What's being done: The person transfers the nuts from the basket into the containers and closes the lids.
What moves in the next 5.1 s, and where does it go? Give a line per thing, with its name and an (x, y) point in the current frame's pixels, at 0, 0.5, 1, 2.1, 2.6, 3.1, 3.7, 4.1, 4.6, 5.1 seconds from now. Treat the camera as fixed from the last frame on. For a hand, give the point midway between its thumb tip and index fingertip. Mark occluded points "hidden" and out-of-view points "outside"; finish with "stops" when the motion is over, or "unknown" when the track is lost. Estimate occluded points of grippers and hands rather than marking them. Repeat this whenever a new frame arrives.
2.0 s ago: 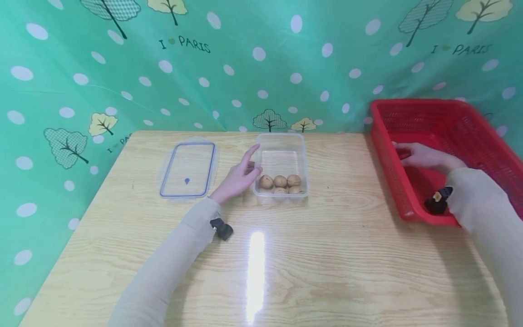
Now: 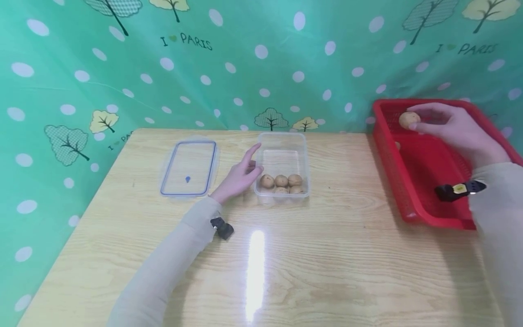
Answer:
round brown walnut: (409, 120) (402, 114) (386, 116) (350, 134) (337, 141) (323, 146) (306, 156) (291, 165) (279, 172) (272, 180)
right hand: (411, 119) (404, 110) (388, 115) (349, 131) (336, 138) (322, 144) (304, 156) (288, 164) (275, 172) (268, 179)

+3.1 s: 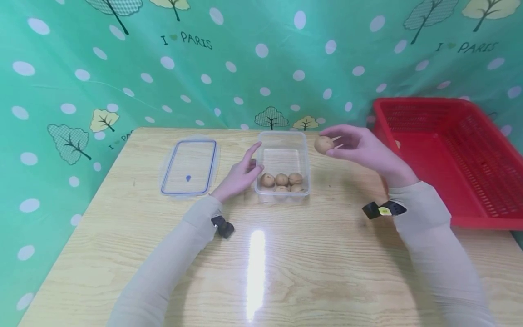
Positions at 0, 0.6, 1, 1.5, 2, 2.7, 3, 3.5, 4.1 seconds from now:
round brown walnut: (324, 144) (306, 155) (291, 163) (280, 171) (272, 178) (266, 188) stops
right hand: (322, 143) (304, 154) (288, 163) (276, 171) (269, 177) (268, 180) (273, 176) (284, 171) (299, 161)

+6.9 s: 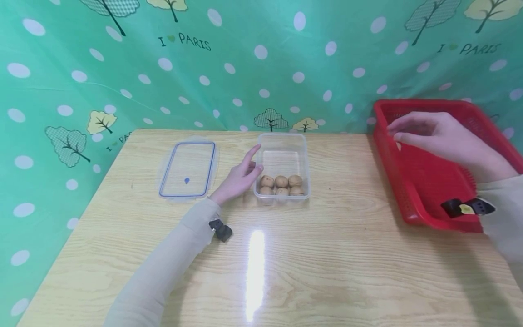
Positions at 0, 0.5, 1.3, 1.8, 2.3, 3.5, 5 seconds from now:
round brown walnut: (399, 146) (399, 146) (399, 146) (399, 146) (399, 146) hidden (389, 119)

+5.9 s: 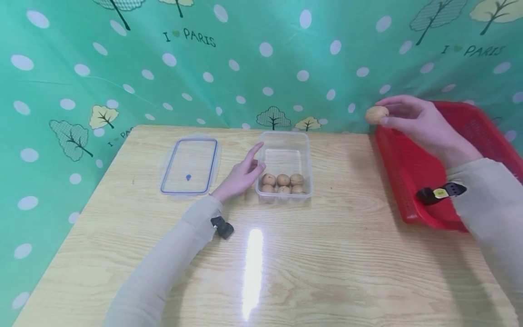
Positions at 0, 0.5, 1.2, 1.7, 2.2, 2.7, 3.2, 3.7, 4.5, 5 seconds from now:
round brown walnut: (377, 114) (357, 121) (327, 142) (306, 156) (288, 158) (281, 159) (276, 170) (279, 163) (284, 149) (284, 149)
left hand: (260, 153) (260, 152) (260, 153) (260, 152) (260, 153) (261, 152) (260, 152) (261, 152) (249, 149) (222, 152)
right hand: (378, 113) (358, 117) (327, 139) (306, 155) (287, 157) (278, 158) (272, 168) (278, 159) (287, 159) (277, 163)

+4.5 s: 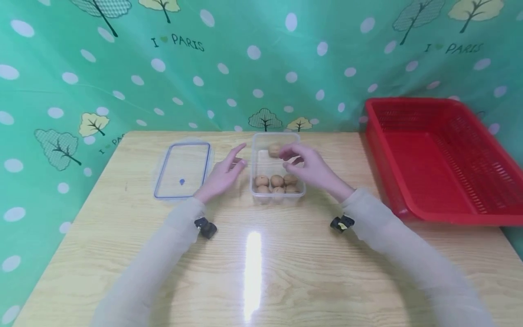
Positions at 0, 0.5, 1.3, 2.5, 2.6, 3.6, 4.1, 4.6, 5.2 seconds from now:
clear lid with blue seal: (183, 171) (183, 171) (183, 171) (183, 171) (183, 171) (184, 170) (199, 162) (224, 152) (256, 126)
left hand: (242, 152) (214, 155) (164, 157) (147, 164) (146, 164) (152, 168) (164, 159) (186, 149) (215, 122)
right hand: (279, 160) (269, 164) (243, 169) (200, 171) (201, 170) (207, 167) (223, 157) (253, 147) (291, 132)

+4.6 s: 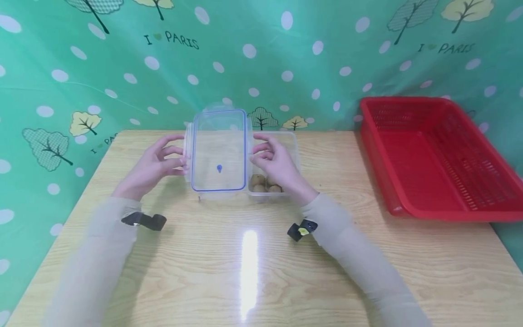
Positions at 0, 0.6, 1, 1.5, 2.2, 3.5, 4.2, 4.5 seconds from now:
clear lid with blue seal: (219, 151) (251, 124) (268, 118) (272, 121) (276, 143) (273, 160) stops
left hand: (180, 148) (210, 121) (227, 121) (227, 126) (237, 145) (240, 155) (244, 159) (244, 158)
right hand: (248, 146) (286, 131) (306, 126) (312, 127) (311, 141) (298, 150) stops

